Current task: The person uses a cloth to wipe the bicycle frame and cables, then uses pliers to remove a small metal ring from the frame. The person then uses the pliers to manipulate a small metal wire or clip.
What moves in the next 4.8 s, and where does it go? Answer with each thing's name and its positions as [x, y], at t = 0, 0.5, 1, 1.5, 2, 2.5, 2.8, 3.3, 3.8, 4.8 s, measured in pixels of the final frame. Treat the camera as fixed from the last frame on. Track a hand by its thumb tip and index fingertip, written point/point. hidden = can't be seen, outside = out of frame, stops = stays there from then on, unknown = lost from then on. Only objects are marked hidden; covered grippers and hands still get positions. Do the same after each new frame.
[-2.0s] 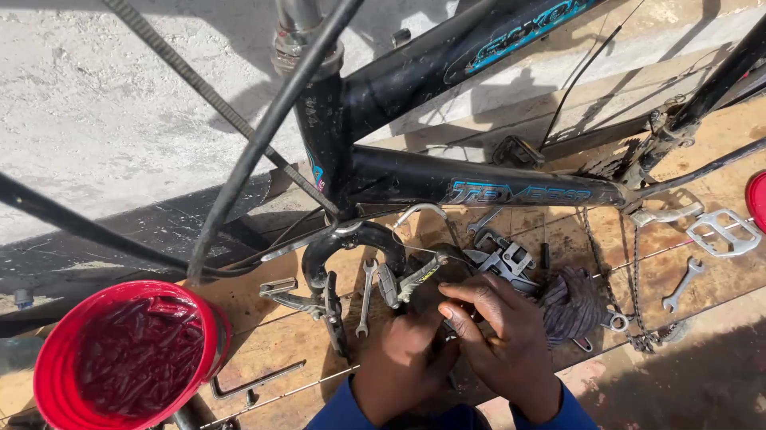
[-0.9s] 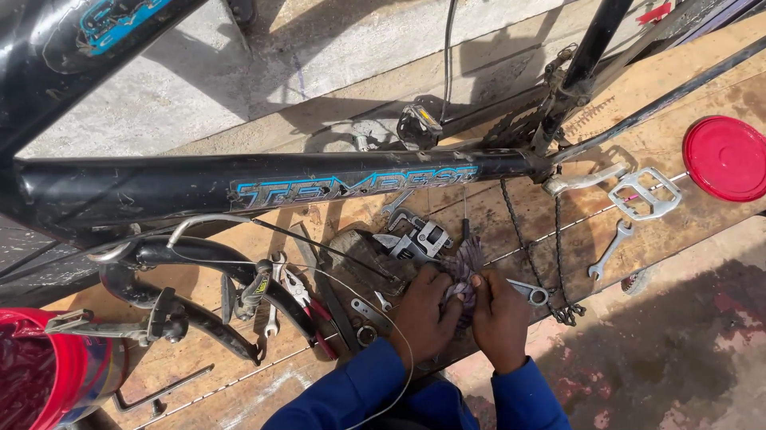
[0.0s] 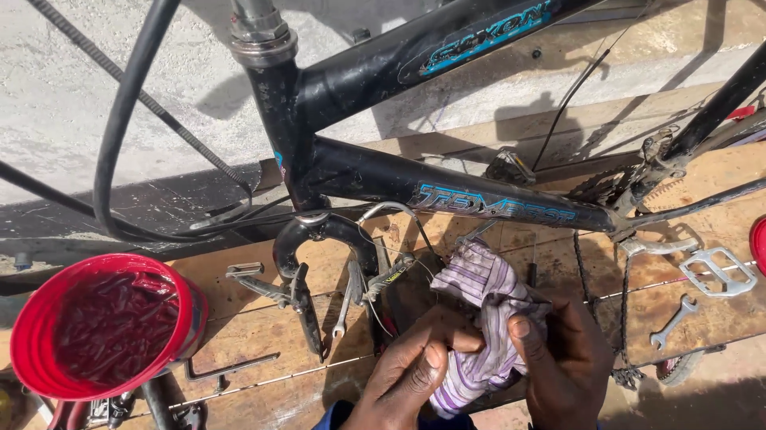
purple striped cloth: [485, 317] [286, 297] [216, 273] [220, 258] [257, 260] outside [77, 36] outside outside [374, 79]
left hand: [437, 350]/[481, 352] [332, 314]/[358, 257] [210, 283]/[285, 253] [252, 262]/[223, 224] [284, 295]/[273, 274] [48, 195]/[21, 182] [155, 77]/[139, 42] [129, 45]/[195, 24] outside/[1, 84] [316, 222]/[268, 186]
right hand: [520, 321]/[524, 305] [341, 359]/[327, 317] [273, 359]/[279, 320] [278, 321]/[245, 275] [318, 324]/[279, 289] [321, 260]/[325, 219] [362, 217]/[365, 194] [364, 197]/[376, 161] [386, 212]/[394, 178] [372, 28]/[346, 20]

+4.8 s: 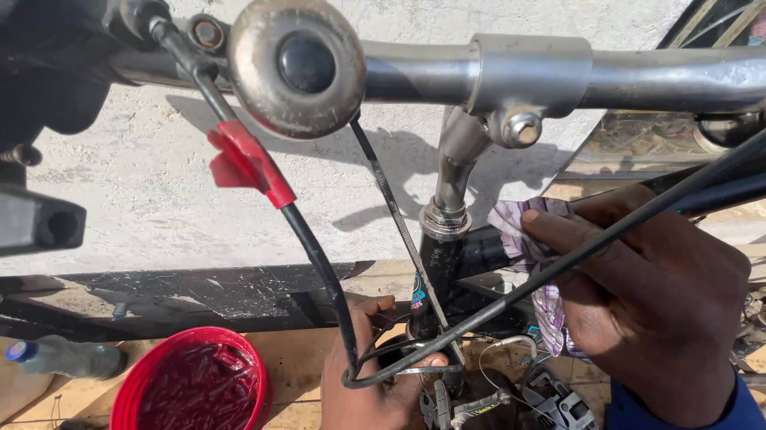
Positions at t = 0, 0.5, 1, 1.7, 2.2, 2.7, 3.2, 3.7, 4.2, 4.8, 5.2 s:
purple striped cloth: [539, 263] [512, 264] [463, 305] [526, 327] [472, 385] [484, 378] [483, 382] [477, 389] stops
left hand: [441, 354]/[392, 306] [446, 354]/[423, 327] [445, 358]/[424, 327] [439, 354]/[415, 312] [402, 364]/[409, 314] [392, 371]/[402, 312] [397, 371]/[402, 321] [411, 366]/[408, 313] [419, 365]/[414, 321] [421, 364]/[413, 337] [422, 366]/[413, 337]
right hand: [541, 225]/[527, 222] [502, 222]/[482, 227] [457, 275]/[451, 253] [527, 304]/[537, 297] [425, 380]/[418, 361] [449, 388]/[408, 366] [434, 419]/[416, 391] [415, 400]/[418, 389] [433, 406]/[418, 395] [434, 409]/[420, 396] [427, 410]/[421, 397]

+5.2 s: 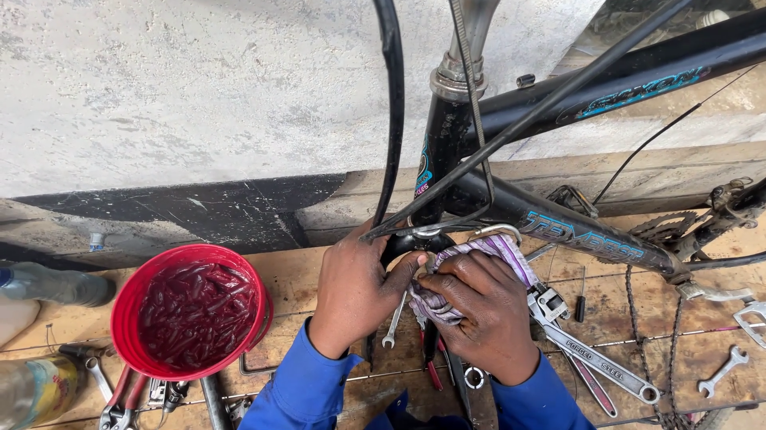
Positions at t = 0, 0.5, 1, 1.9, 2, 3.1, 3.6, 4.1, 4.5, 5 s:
purple striped cloth: [476, 272] [464, 261] [473, 258] [487, 269] [521, 293] [385, 291] [390, 325] [367, 332] [425, 357] [430, 350]
left hand: [422, 256]/[412, 232] [420, 256]/[401, 223] [421, 256]/[402, 242] [420, 256]/[402, 228] [420, 258]/[410, 247] [395, 314]/[438, 292] [349, 307]/[422, 283] [368, 317]/[402, 348] [445, 376]/[432, 353] [444, 361]/[431, 343]
right hand: [429, 293]/[423, 283] [440, 262]/[467, 248] [461, 284]/[452, 254] [466, 294]/[467, 280] [524, 291]/[545, 289] [410, 415]/[379, 342] outside/[455, 315] [490, 399]/[433, 370] [454, 362]/[452, 353] [434, 349]/[436, 335]

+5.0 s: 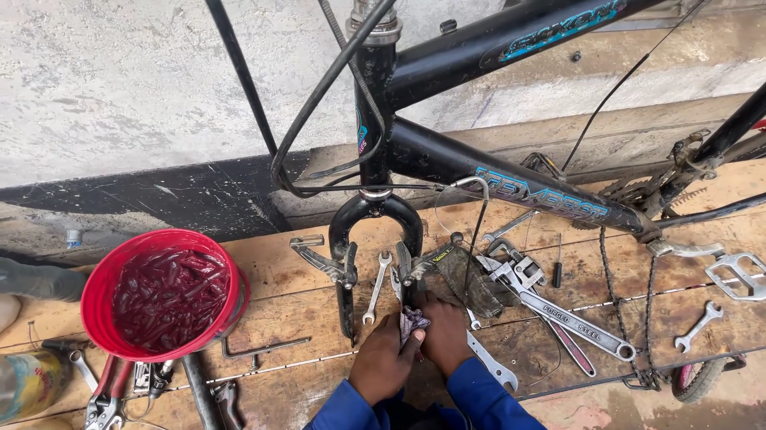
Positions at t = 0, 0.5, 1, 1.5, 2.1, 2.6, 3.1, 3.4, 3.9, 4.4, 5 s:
purple striped cloth: [413, 324] [419, 322] [432, 341] [433, 330] [480, 314] [542, 299] [614, 296] [606, 296] stops
red-handled pliers: hidden [431, 291] [462, 316] [485, 327] [553, 313] [632, 288] [712, 256] [725, 228] [714, 211] [726, 169] [758, 152]
left hand: [420, 329]/[410, 314] [429, 331]/[422, 318] [445, 320]/[450, 322] [457, 314]/[458, 315] [530, 308]/[516, 300] [614, 287]/[581, 276] [720, 250]/[685, 232] [754, 192]/[700, 137] [738, 165]/[698, 133] [751, 161]/[715, 142] [748, 164]/[714, 138]
right hand: [416, 321]/[417, 309] [430, 299]/[454, 306] [455, 325]/[467, 339] [480, 339]/[476, 347] [557, 337]/[560, 347] [646, 306]/[625, 303] [724, 265]/[697, 266] [744, 245]/[715, 244] [739, 223]/[706, 223] [753, 180]/[721, 179] outside/[744, 166]

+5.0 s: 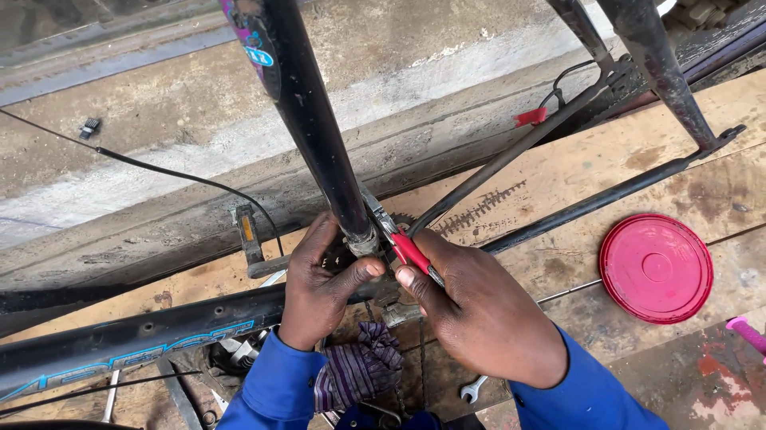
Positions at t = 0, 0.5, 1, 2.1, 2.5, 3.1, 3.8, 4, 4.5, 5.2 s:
red-handled pliers: [397, 240] [402, 235] [400, 239] [403, 241] [397, 245] [399, 241] [394, 243] [388, 244] [387, 246] [439, 182]
left hand: [383, 262]/[369, 206] [386, 262]/[371, 210] [384, 262]/[373, 217] [387, 256]/[375, 217] [384, 255]/[376, 218] [387, 256]/[378, 219] [385, 256]/[375, 213] [386, 257]/[375, 210] [387, 257]/[375, 219] [339, 200]/[354, 189]
right hand: [397, 266]/[386, 261] [402, 272]/[384, 241] [408, 280]/[387, 243] [404, 280]/[386, 258] [404, 288]/[400, 266] [403, 281]/[391, 241] [393, 282]/[391, 261] [386, 284]/[388, 265] [389, 282]/[388, 260] [439, 209]/[429, 209]

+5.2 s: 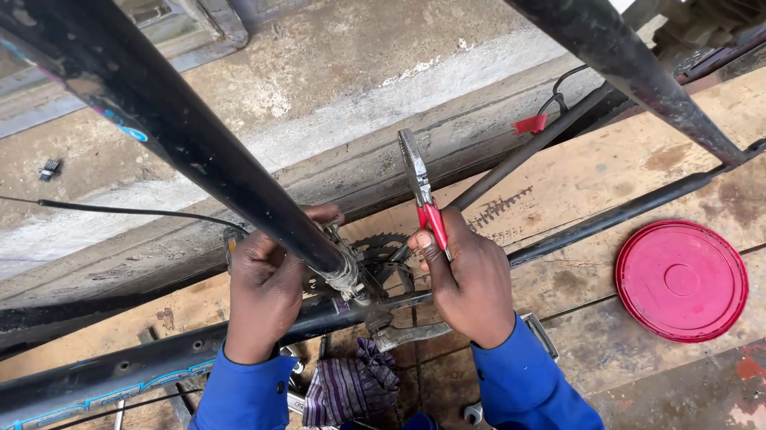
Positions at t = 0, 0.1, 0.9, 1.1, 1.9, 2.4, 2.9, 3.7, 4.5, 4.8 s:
red-handled pliers: [426, 205] [424, 203] [411, 251] [396, 273] [384, 279] [375, 271] [397, 260] [368, 218] [403, 235] [404, 249]
left hand: [313, 233]/[330, 218] [317, 230]/[334, 217] [319, 246]/[328, 223] [324, 245]/[324, 227] [320, 225]/[320, 219] [315, 227]/[312, 234] [321, 228]/[310, 236] [324, 232]/[318, 224] [320, 226]/[325, 221] [330, 214]/[339, 218]
right hand: [425, 237]/[417, 233] [424, 238]/[418, 234] [414, 283]/[400, 282] [397, 313]/[395, 301] [389, 328]/[384, 294] [378, 323]/[383, 295] [388, 299]/[376, 284] [328, 217]/[347, 241] [366, 233]/[365, 241] [374, 247]/[374, 256]

